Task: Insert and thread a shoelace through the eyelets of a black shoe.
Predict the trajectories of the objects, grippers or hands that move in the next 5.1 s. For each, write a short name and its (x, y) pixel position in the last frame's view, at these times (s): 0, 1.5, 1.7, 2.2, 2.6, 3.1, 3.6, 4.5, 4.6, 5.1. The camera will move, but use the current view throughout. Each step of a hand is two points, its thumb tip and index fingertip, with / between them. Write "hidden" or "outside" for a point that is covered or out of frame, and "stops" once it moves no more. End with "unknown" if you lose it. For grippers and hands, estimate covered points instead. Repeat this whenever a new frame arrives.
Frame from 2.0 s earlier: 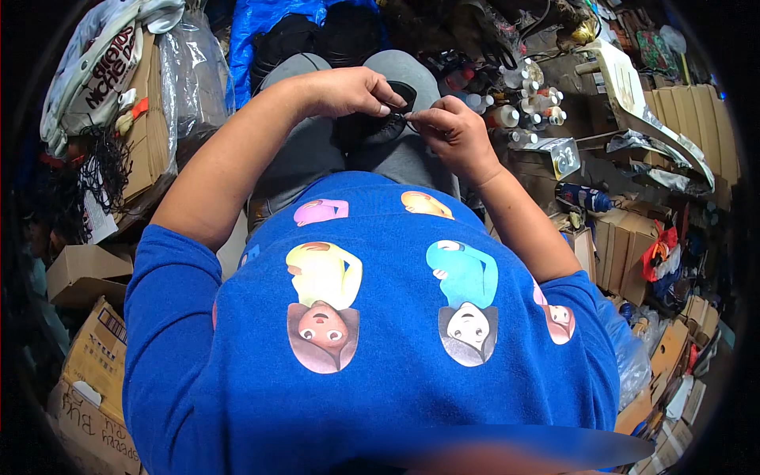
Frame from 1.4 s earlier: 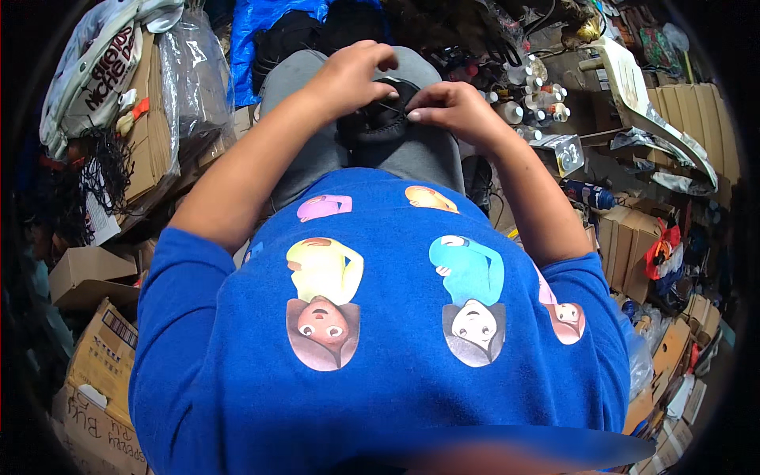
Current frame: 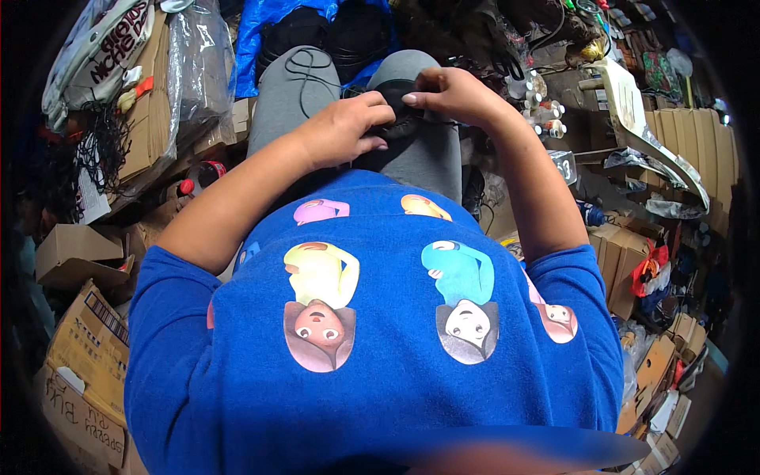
black shoelace: (311, 74) (419, 123) (420, 123) (417, 113) (413, 113) (410, 111) (398, 107) stops
left hand: (378, 146)/(383, 125) (395, 101)/(411, 96) (393, 100)/(412, 95) (402, 103)/(419, 98) (398, 102)/(409, 93) (379, 76)/(400, 66) (363, 108)/(376, 98) (367, 104)/(382, 97) stops
right hand: (406, 99)/(420, 94) (438, 122)/(427, 110) (433, 122)/(425, 112) (432, 118)/(424, 112) (429, 120)/(420, 110) (419, 118)/(418, 107) (433, 126)/(417, 109) (434, 115)/(418, 106) stops

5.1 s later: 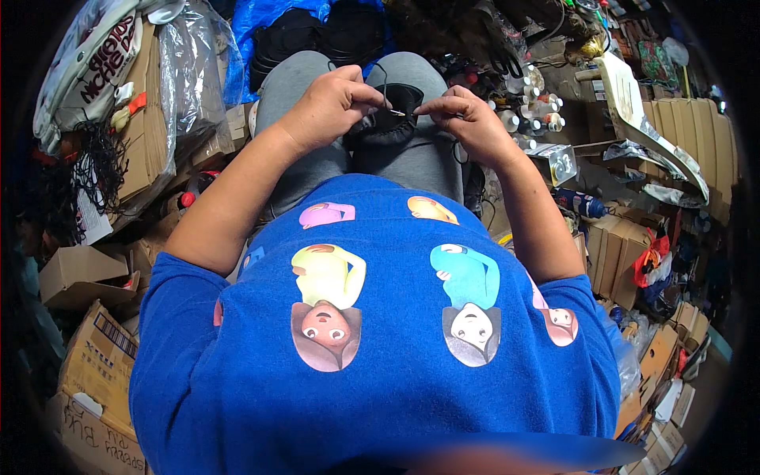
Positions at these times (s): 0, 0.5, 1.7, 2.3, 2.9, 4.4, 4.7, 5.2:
black shoelace: (394, 110) (398, 111) (396, 111) (400, 110) (403, 110) (401, 112) (383, 113) (407, 157)
left hand: (368, 111)/(384, 105) (371, 115)/(385, 109) (367, 112)/(371, 100) (380, 116)/(392, 100) (371, 112)/(367, 106) (361, 122)/(375, 115) (254, 125)/(261, 118) (239, 139)/(259, 146)
right hand: (438, 120)/(421, 111) (439, 125)/(418, 113) (434, 126)/(415, 110) (422, 125)/(413, 109) (429, 115)/(436, 115) (431, 120)/(427, 117) (497, 128)/(492, 119) (525, 115)/(508, 124)

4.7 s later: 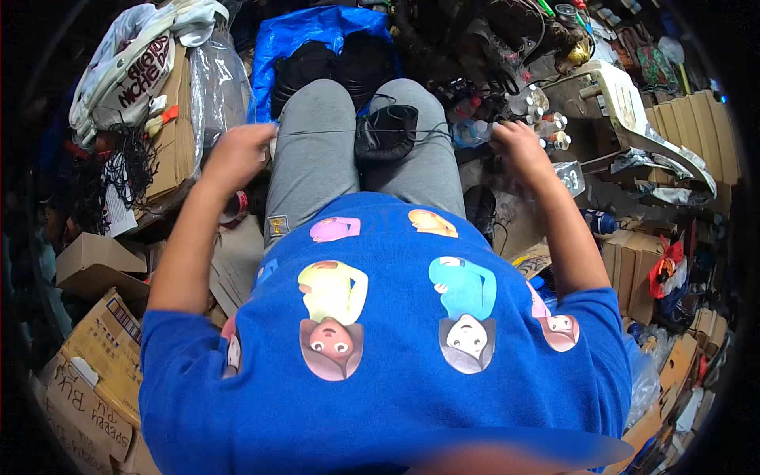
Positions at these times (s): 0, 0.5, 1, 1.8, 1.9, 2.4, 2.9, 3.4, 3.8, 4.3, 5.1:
black shoe upper: (386, 133) (386, 133) (386, 133) (385, 145) (382, 149) (393, 150) (390, 137) (385, 140) (378, 143) (378, 143) (391, 145)
black shoelace: (386, 131) (394, 156) (369, 116) (413, 141) (413, 146) (424, 161) (419, 147) (426, 134) (380, 133) (369, 133) (279, 158)
left hand: (273, 140)/(279, 135) (256, 132)/(272, 140) unknown
right hand: (495, 141)/(489, 133) (504, 115)/(489, 125) (601, 209)/(602, 202) (425, 144)/(420, 134) (423, 151)/(419, 141) (443, 149)/(427, 149) (435, 135)/(430, 135) (478, 91)/(457, 97) (471, 100)/(463, 129) (506, 120)/(499, 148) (401, 137)/(410, 127)

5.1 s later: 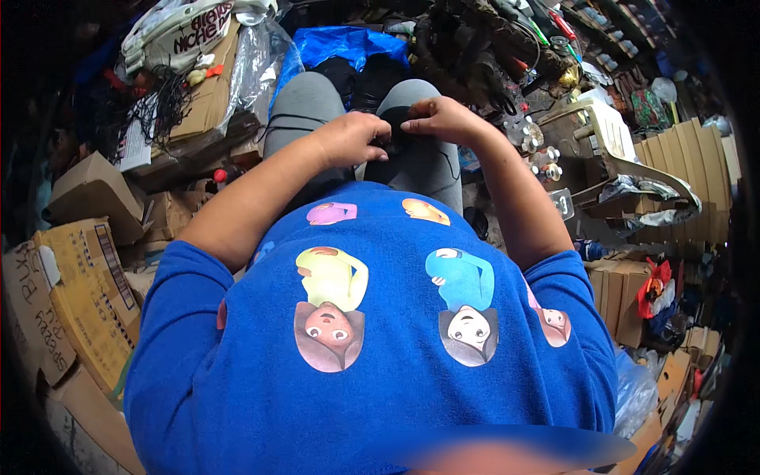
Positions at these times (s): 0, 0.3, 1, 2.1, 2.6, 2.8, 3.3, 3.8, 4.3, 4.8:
black shoe upper: (395, 131) (410, 132) (372, 115) (376, 121) (369, 127) (374, 127) (373, 124) (366, 131) stops
black shoelace: (297, 121) (297, 121) (400, 115) (393, 104) (391, 114) (397, 116) (385, 117) (370, 121) (334, 117) (365, 117)
left hand: (382, 159)/(383, 141) (393, 159)/(386, 140) (377, 95)/(382, 89) (386, 110)/(396, 111) (382, 118)/(393, 117) (382, 120)/(394, 117) (359, 131)/(358, 124) (271, 34)/(276, 31) (305, 99)/(304, 93) (314, 127)/(333, 115)
right hand: (405, 128)/(413, 124) (413, 127)/(422, 127) (395, 109)/(403, 118) (416, 119)/(409, 112) (412, 129)/(403, 121) (410, 128)/(402, 123) (399, 128)/(390, 116) (409, 133)/(398, 124) (392, 119)/(403, 124) (400, 130)/(395, 121)

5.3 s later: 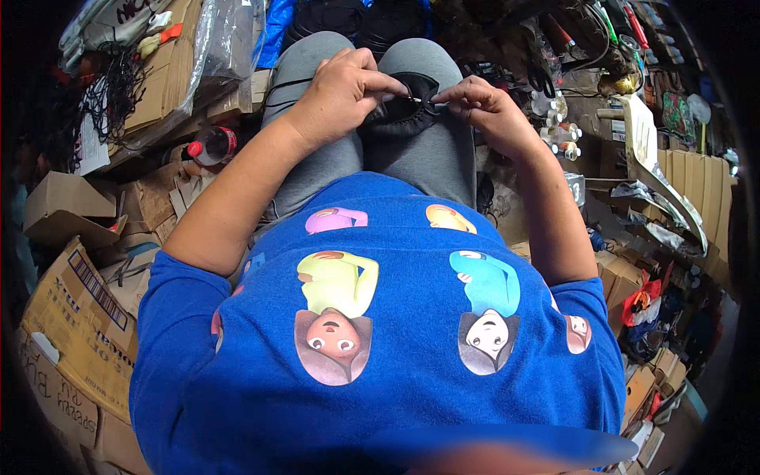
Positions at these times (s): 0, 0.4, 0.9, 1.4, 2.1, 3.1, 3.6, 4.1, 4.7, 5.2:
black shoelace: (420, 102) (422, 104) (421, 105) (423, 101) (436, 103) (404, 92) (406, 109) (400, 82) (441, 98) (436, 109)
left hand: (381, 96)/(400, 91) (388, 97)/(406, 94) (393, 110)/(403, 100) (394, 101)/(406, 87) (402, 101)/(402, 91) (282, 91)/(285, 86) (358, 123)/(363, 113) unknown
right hand: (456, 112)/(436, 100) (452, 113)/(438, 102) (447, 122)/(432, 104) (441, 113)/(432, 94) (461, 117)/(466, 118) (519, 116)/(518, 109) (461, 127)/(451, 109) (585, 203)/(582, 192) (461, 99)/(452, 88) (454, 121)/(445, 110)

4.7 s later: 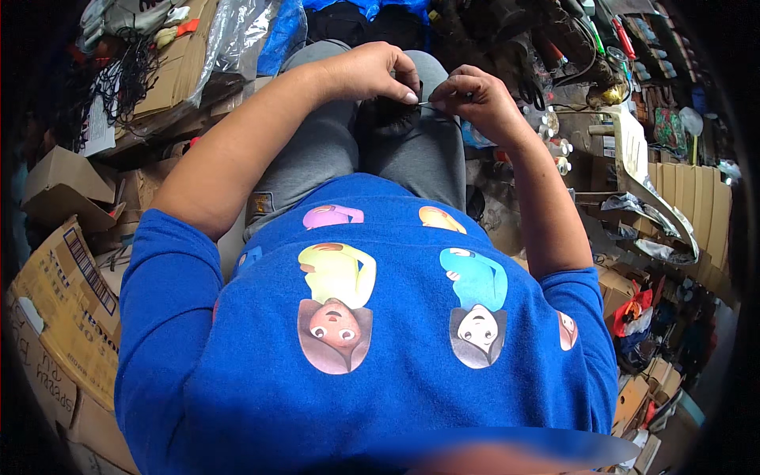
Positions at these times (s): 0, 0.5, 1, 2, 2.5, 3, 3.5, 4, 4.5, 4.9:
black shoelace: (425, 106) (420, 116) (414, 110) (416, 100) (387, 86) (399, 99) (307, 76) (307, 76) (437, 125) (428, 115)
left hand: (407, 103)/(410, 94) (403, 114)/(416, 106) (403, 108)/(416, 99) (315, 11)/(352, 37) (326, 13)/(358, 43) (311, 22)/(305, 49) (361, 148)/(376, 120) (378, 110)/(388, 90) (426, 104)/(421, 91) (409, 98)/(420, 95)
right hand: (443, 107)/(436, 97) (436, 127)/(427, 116) (427, 113)/(415, 106) (489, 116)/(486, 99) (428, 103)/(436, 92) (513, 100)/(503, 129) (415, 104)/(416, 82) (453, 73)/(451, 72) (452, 139)/(469, 141) (453, 131)/(445, 115)

